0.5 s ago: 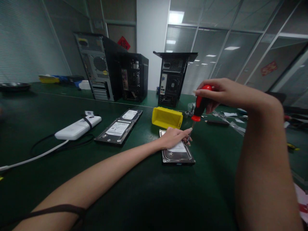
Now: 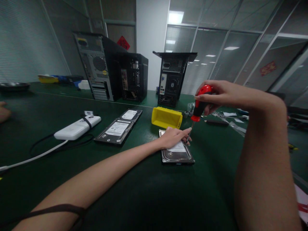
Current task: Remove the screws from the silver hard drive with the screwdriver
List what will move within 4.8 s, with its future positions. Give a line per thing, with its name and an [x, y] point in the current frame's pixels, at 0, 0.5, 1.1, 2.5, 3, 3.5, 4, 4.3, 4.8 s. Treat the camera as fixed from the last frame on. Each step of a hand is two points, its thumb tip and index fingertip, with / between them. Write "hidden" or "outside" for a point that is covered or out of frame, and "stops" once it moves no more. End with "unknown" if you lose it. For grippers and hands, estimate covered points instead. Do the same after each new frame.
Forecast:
red and black screwdriver: [199, 108] [199, 108] [200, 107] [202, 109] [204, 109] [206, 109] [206, 110] [208, 110] [205, 109]
left hand: [191, 129]/[191, 142] [193, 131]/[194, 143] [193, 147]/[192, 144] [195, 153]/[193, 145] stops
right hand: [196, 102]/[197, 98] [192, 102]/[193, 97] [197, 92]/[192, 92] [198, 89]/[195, 98] [196, 92]/[193, 96] [204, 86]/[195, 95] [199, 94]/[197, 100] [201, 91]/[202, 101] [201, 91]/[197, 95]

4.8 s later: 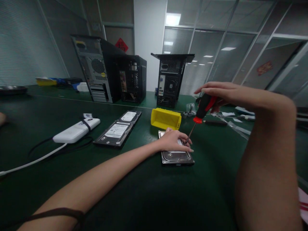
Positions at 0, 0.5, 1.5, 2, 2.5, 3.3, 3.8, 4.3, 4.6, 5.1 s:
left hand: [194, 152]/[191, 146] [194, 152]/[191, 146] [184, 136]/[186, 132] [159, 152]/[156, 161] [156, 143]/[154, 150] [159, 153]/[160, 142] [158, 153]/[159, 145] [156, 152]/[158, 150] [156, 152]/[158, 151] [182, 146]/[181, 140]
right hand: [198, 92]/[195, 96] [195, 94]/[198, 101] [194, 94]/[197, 98] [196, 96]/[196, 96] [192, 96]/[195, 99] [194, 97]/[193, 100] [199, 92]/[193, 96] [196, 98]/[197, 103] [198, 100]/[201, 104] [196, 98]/[202, 105]

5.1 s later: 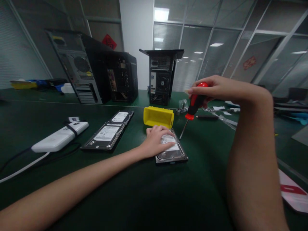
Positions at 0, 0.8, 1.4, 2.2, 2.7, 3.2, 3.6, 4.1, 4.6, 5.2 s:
left hand: [174, 144]/[174, 138] [185, 139]/[180, 140] [180, 127]/[181, 139] [180, 128]/[180, 140] [182, 127]/[181, 141] stops
right hand: [185, 94]/[192, 101] [192, 88]/[187, 96] [184, 94]/[185, 97] [189, 87]/[186, 97] [184, 88]/[183, 97] [187, 84]/[186, 96] [183, 88]/[185, 96] [183, 87]/[193, 100] [183, 103]/[188, 99] [187, 103]/[191, 98]

